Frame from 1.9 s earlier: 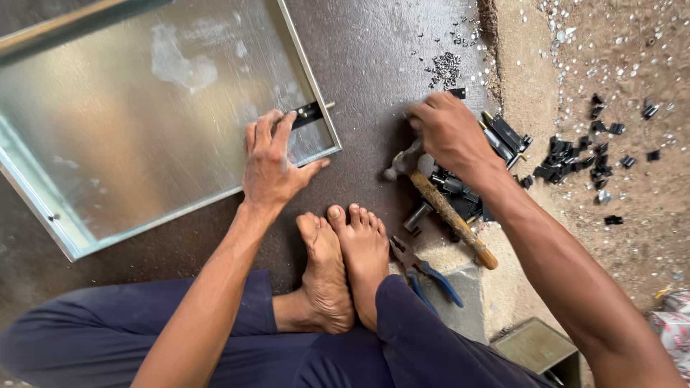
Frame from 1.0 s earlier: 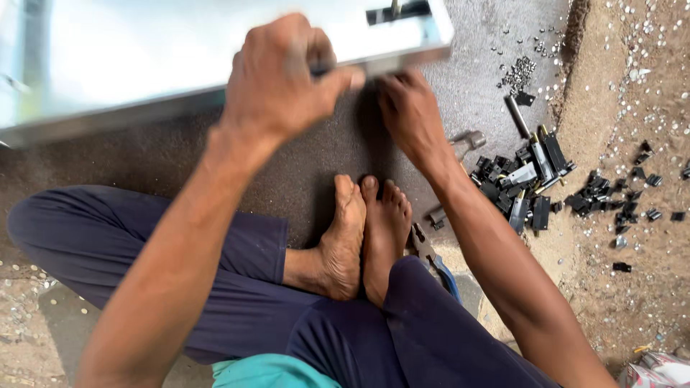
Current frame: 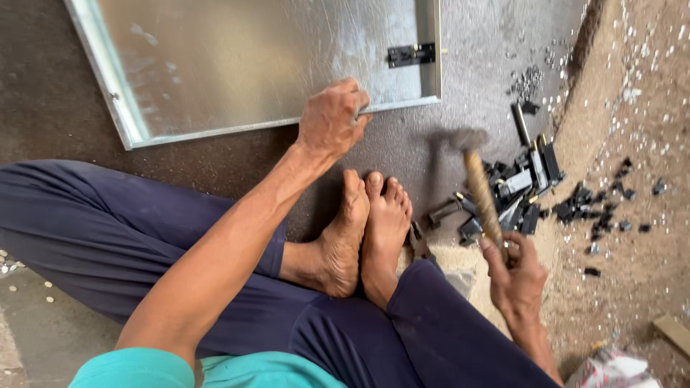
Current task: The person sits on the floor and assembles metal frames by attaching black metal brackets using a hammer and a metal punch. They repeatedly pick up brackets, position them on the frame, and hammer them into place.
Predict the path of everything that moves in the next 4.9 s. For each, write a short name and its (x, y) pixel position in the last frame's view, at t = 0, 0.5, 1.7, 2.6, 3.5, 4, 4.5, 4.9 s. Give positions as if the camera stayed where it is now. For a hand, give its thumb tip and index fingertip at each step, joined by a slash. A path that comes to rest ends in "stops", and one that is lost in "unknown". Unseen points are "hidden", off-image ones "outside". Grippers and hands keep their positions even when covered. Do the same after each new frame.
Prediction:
shallow metal tray frame: (264, 48) (267, 58) (251, 38) (262, 28) (244, 20) outside (236, 27) (236, 27)
wooden-handled hammer: (480, 192) (445, 135) (523, 130) (644, 214) (461, 180) stops
gray metal punch: (359, 111) (359, 112) hidden hidden (336, 110) hidden hidden hidden
left hand: (371, 120)/(363, 109) (373, 119)/(365, 108) (400, 30)/(385, 21) (405, 42)/(390, 31) (356, 112)/(348, 91) unknown
right hand: (488, 246)/(501, 241) (442, 186)/(433, 199) (483, 201)/(459, 204) (472, 202)/(455, 212) (431, 182)/(442, 166) (417, 106)/(451, 94) (499, 142)/(517, 134) (545, 156)/(553, 144)

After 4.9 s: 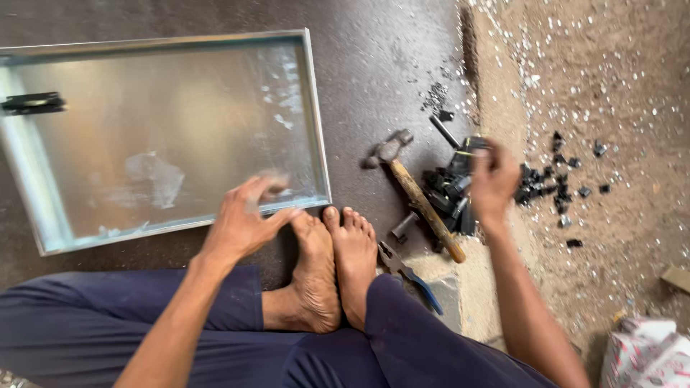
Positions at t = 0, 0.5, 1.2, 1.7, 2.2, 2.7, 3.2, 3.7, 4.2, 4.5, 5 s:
wooden-handled hammer: (415, 196) (415, 196) (415, 196) (415, 196) (415, 196) (406, 194) (381, 113) (361, 93) (511, 101) (542, 128) (427, 99)
black latch bracket: (470, 154) (263, 95) (284, 49) (283, 42) (294, 33) (293, 50) (296, 57) (289, 56) (306, 50) stops
gray metal punch: hidden hidden hidden (257, 78) (278, 69) (276, 73) (279, 76) (284, 72) hidden hidden hidden
shiny steel rod: (444, 131) (444, 131) (444, 131) (444, 131) (444, 131) (444, 131) (444, 131) (444, 131) (444, 131) (441, 116) (321, 27)
left hand: (300, 211)/(286, 182) (268, 120)/(261, 79) (288, 75)/(287, 62) (289, 71)/(283, 58) (300, 61)/(296, 52) (305, 74)/(295, 65) (306, 68)/(299, 67) (301, 70)/(296, 66) (409, 108)/(419, 107) (430, 102)/(433, 112) (323, 36)/(326, 27)
right hand: (470, 150)/(476, 138) (415, 77)/(418, 68) (337, 56)/(328, 46) (311, 81)/(327, 78) (378, 137)/(388, 122) (413, 226)/(428, 217) (396, 165)/(396, 175) (374, 133)/(380, 155) (485, 163)/(464, 184) (505, 191)/(482, 206) (443, 164)/(432, 186)

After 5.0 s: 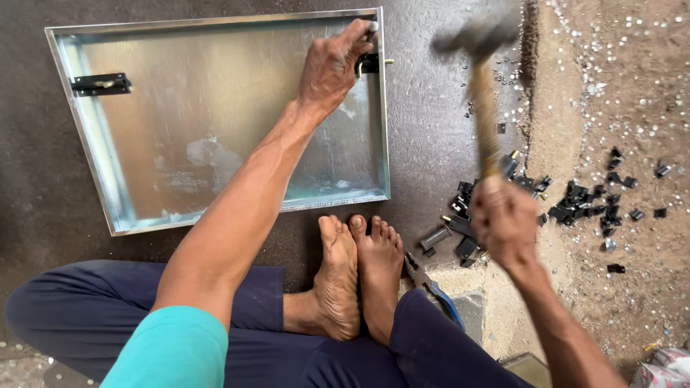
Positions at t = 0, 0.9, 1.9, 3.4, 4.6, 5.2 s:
shallow metal tray frame: (226, 121) (226, 121) (226, 121) (226, 121) (204, 108) (231, 126)
wooden-handled hammer: (484, 113) (494, 116) (473, 140) (476, 229) (476, 229) (473, 210)
black latch bracket: (100, 85) (100, 85) (100, 85) (100, 85) (56, 79) (105, 112)
black latch bracket: (368, 64) (368, 64) (368, 64) (361, 66) (348, 19) (351, 45)
gray metal punch: hidden hidden (342, 72) hidden (219, 145) (288, 184)
shiny steel rod: (372, 29) (365, 30) (481, 107) stops
dark metal cylinder: (433, 238) (433, 238) (373, 46) (472, 130) stops
left hand: (371, 38)/(375, 28) (374, 40)/(370, 31) (365, 51)/(367, 31) (350, 86)/(341, 66) (292, 144)/(255, 158) (317, 176)/(302, 178)
right hand: (497, 185)/(481, 205) (491, 174)/(479, 200) (489, 191)/(469, 216) (491, 113)/(504, 100) (375, 103)/(373, 82) (484, 246)/(507, 242)

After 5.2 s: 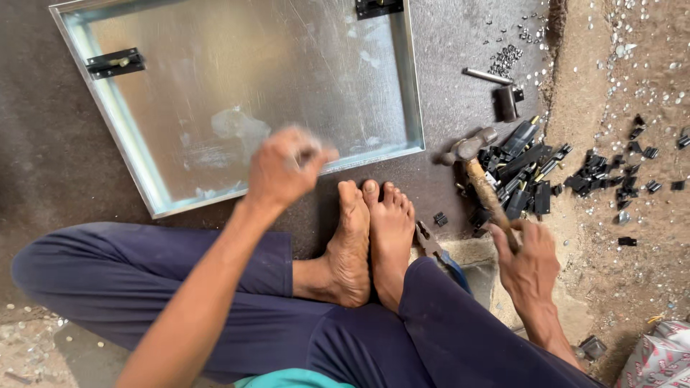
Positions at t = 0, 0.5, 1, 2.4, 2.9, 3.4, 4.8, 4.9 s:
shallow metal tray frame: (248, 92) (256, 89) hidden (260, 96) (265, 102) (271, 100) hidden hidden
wooden-handled hammer: (485, 194) (422, 91) (431, 75) (412, 89) (429, 96) (453, 143) hidden hidden
left hand: (334, 149)/(318, 151) outside unknown
right hand: (494, 230)/(517, 228) (434, 152)/(428, 167) (433, 136)/(431, 165) (434, 148)/(429, 173) (447, 155)/(434, 177) (455, 200)/(447, 217) unknown

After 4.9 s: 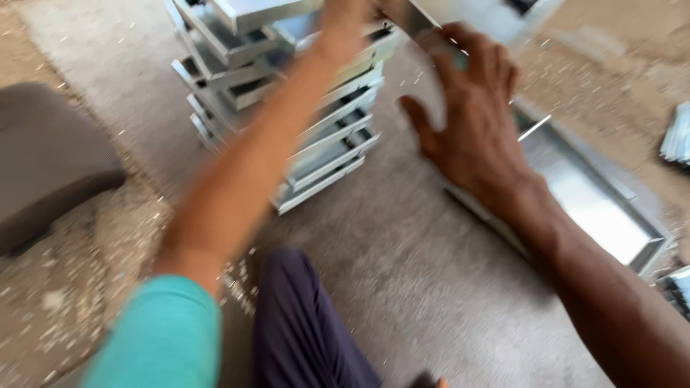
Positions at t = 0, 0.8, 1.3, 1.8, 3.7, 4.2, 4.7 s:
shallow metal tray frame: (577, 194) (628, 228) (521, 265) (511, 280) hidden hidden (472, 285)
blue-handled pliers: outside outside outside outside (404, 266) (410, 270) (432, 283)
left hand: (381, 135)/(375, 131) (489, 233)/(492, 225) (498, 338)/(514, 315) (488, 323)/(475, 330) unknown
right hand: (410, 114)/(416, 68) (615, 297)/(624, 274) (538, 363)/(543, 332) outside (425, 288)/(433, 283) (426, 306)/(432, 299) (445, 318)/(458, 314)

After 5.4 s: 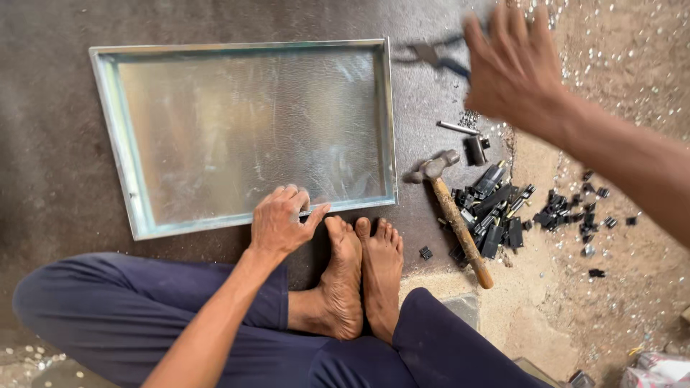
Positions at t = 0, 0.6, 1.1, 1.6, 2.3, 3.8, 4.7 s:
shallow metal tray frame: (250, 135) (246, 131) (246, 131) (238, 120) stops
blue-handled pliers: (437, 54) (402, 11) (446, 227) (441, 256) stops
black latch bracket: hidden hidden hidden (499, 234) (404, 209) (308, 143) (335, 133)
gray metal punch: (305, 212) (309, 213) (293, 206) (328, 196) (348, 207) (277, 156) (305, 140)
left hand: (327, 208)/(302, 210) (328, 199)/(308, 204) (325, 207)/(301, 208) (345, 200)/(340, 192) (373, 207)/(376, 203) (298, 149)/(301, 131) (330, 143)/(326, 129)
right hand: (487, 72)/(477, 23) (374, 102)/(379, 75) (451, 253)/(470, 244) (495, 225)/(501, 231) (434, 223)/(435, 203) (477, 121)/(478, 119) (371, 121)/(370, 107)

